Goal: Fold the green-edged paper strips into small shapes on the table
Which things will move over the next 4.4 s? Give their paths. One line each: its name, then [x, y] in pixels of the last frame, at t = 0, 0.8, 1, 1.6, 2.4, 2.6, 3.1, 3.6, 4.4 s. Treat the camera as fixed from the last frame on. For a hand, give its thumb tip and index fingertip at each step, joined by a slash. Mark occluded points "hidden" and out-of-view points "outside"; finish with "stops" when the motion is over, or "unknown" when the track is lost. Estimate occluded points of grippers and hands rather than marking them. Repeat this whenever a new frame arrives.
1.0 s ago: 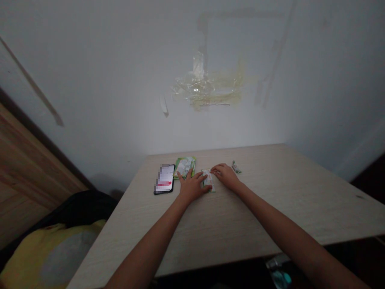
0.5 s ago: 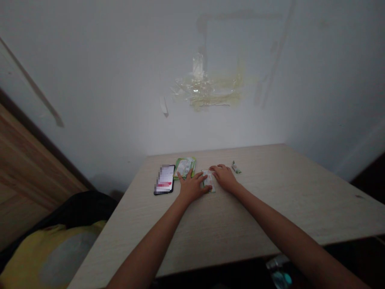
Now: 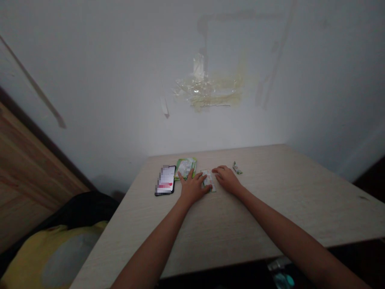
right hand: [217, 175]/[213, 171] [216, 181]/[211, 178] [217, 183]/[211, 180] [219, 185]/[218, 186] [216, 188]/[217, 188] [217, 186]/[217, 185] [219, 184]/[217, 185] [217, 177]/[213, 178] [214, 174]/[210, 170]

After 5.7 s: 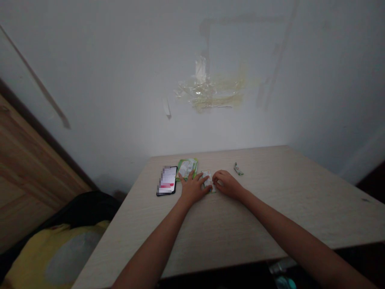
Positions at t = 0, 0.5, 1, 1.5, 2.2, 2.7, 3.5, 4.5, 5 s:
right hand: [217, 184]/[214, 183] [218, 187]/[215, 188] [220, 189]/[218, 190] [217, 188]/[217, 189] [216, 190]/[212, 180] [215, 190]/[212, 181] [217, 185]/[214, 183] stops

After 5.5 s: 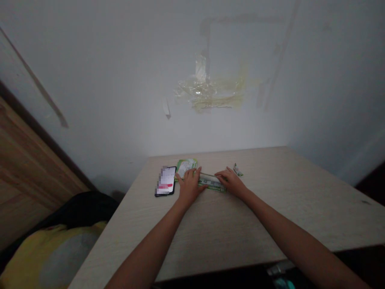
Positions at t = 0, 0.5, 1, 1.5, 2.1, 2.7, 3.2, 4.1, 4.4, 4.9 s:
left hand: [205, 184]/[201, 168] [203, 183]/[204, 179] [206, 186]/[207, 180] [209, 200]/[209, 184] [209, 190]/[209, 185] [207, 184]/[207, 174] [205, 185]/[204, 169] [208, 187]/[209, 182] stops
right hand: [217, 178]/[214, 177] [223, 180]/[216, 179] [219, 185]/[211, 184] [218, 187]/[212, 184] [216, 182]/[212, 183] [217, 179]/[214, 178] [217, 182]/[215, 168] [216, 189]/[212, 181] [216, 188]/[212, 182] [214, 186]/[212, 185]

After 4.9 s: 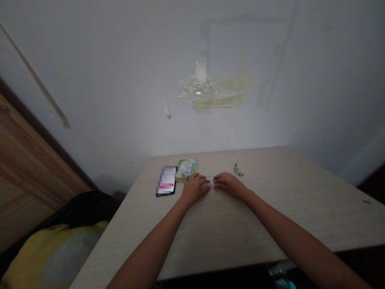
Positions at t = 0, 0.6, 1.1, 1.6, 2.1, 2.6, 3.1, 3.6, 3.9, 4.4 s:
right hand: [215, 186]/[213, 185] [215, 183]/[215, 183] [213, 181]/[215, 180] stops

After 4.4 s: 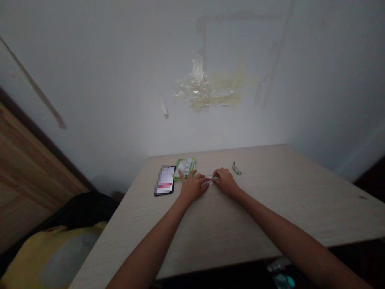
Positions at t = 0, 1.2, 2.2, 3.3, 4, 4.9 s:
right hand: [212, 179]/[214, 177] [214, 183]/[212, 184] [214, 183]/[212, 184] [214, 183]/[212, 184] [214, 183]/[212, 184] [213, 182]/[210, 182]

